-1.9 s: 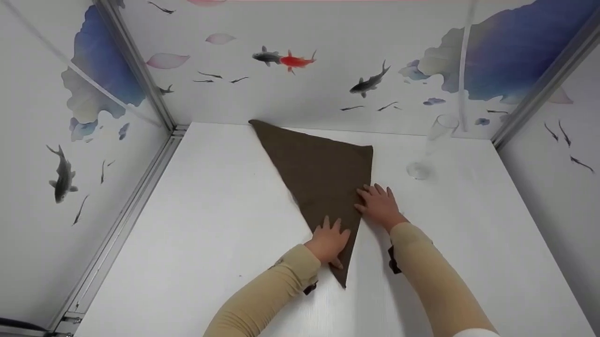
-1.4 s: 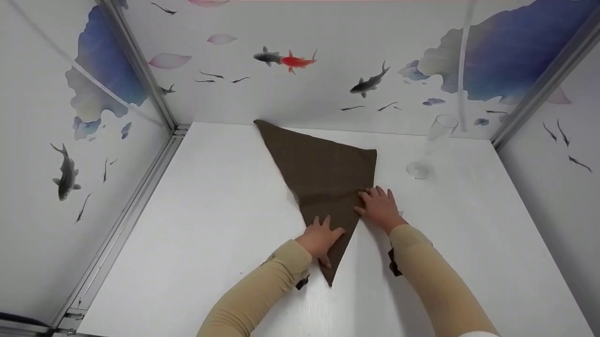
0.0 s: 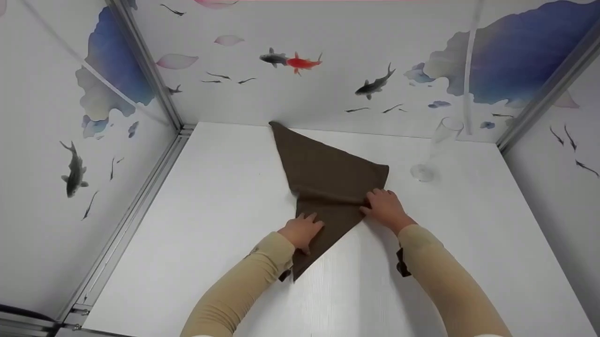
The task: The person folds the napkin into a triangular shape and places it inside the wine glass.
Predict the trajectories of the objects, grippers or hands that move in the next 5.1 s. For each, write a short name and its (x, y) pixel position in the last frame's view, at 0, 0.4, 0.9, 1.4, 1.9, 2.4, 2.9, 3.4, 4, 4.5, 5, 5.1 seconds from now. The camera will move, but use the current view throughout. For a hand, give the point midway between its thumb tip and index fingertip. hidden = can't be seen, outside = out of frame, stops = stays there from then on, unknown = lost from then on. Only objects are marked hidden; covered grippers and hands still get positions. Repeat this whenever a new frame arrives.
brown cloth napkin: (327, 187) (324, 188) (322, 191) (320, 194) (319, 193) stops
left hand: (321, 239) (313, 239) (301, 237) (298, 227) (295, 222) (293, 219) (299, 213) stops
right hand: (370, 207) (375, 202) (378, 203) (380, 208) (378, 213) (375, 217) (373, 217) (368, 225) (372, 227) (377, 220) (370, 219) (369, 220)

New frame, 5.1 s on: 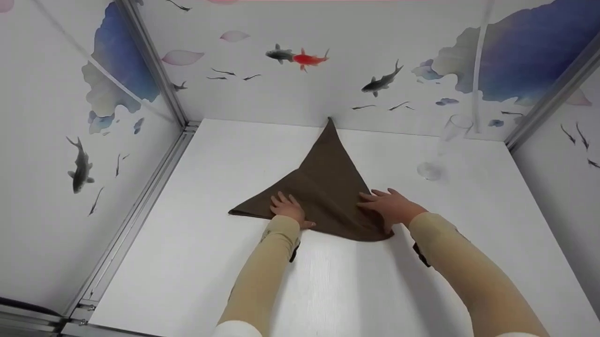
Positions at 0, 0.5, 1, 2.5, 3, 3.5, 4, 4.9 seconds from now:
left hand: (307, 210) (306, 209) (304, 207) (289, 202) (285, 201) (284, 201) (286, 203) (329, 222)
right hand: (375, 219) (372, 221) (370, 223) (365, 225) unknown

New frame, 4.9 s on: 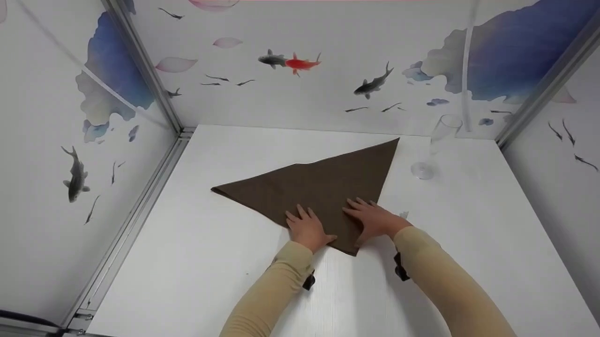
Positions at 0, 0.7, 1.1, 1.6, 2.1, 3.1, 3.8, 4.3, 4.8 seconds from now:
right hand: (352, 227) (349, 227) (346, 227) (341, 227) (336, 229) unknown

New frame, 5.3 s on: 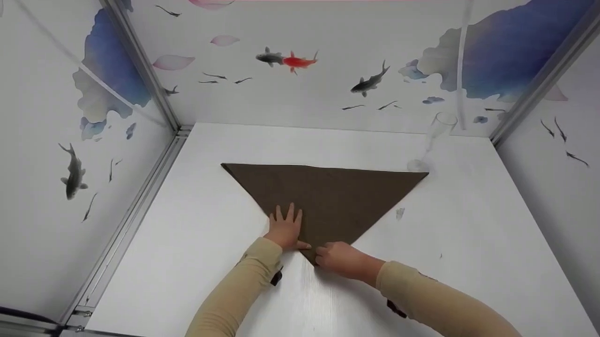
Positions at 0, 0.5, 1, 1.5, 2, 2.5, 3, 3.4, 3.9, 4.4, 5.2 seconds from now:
left hand: (310, 228) (313, 238) (317, 258) (316, 250) (320, 251) (319, 253) (320, 254) (323, 256) (324, 256) (324, 253) (319, 251)
right hand: (330, 261) (328, 259) (323, 255) (322, 253) (321, 249) (322, 249) (326, 258) (326, 256) (327, 257) (329, 254) (332, 256)

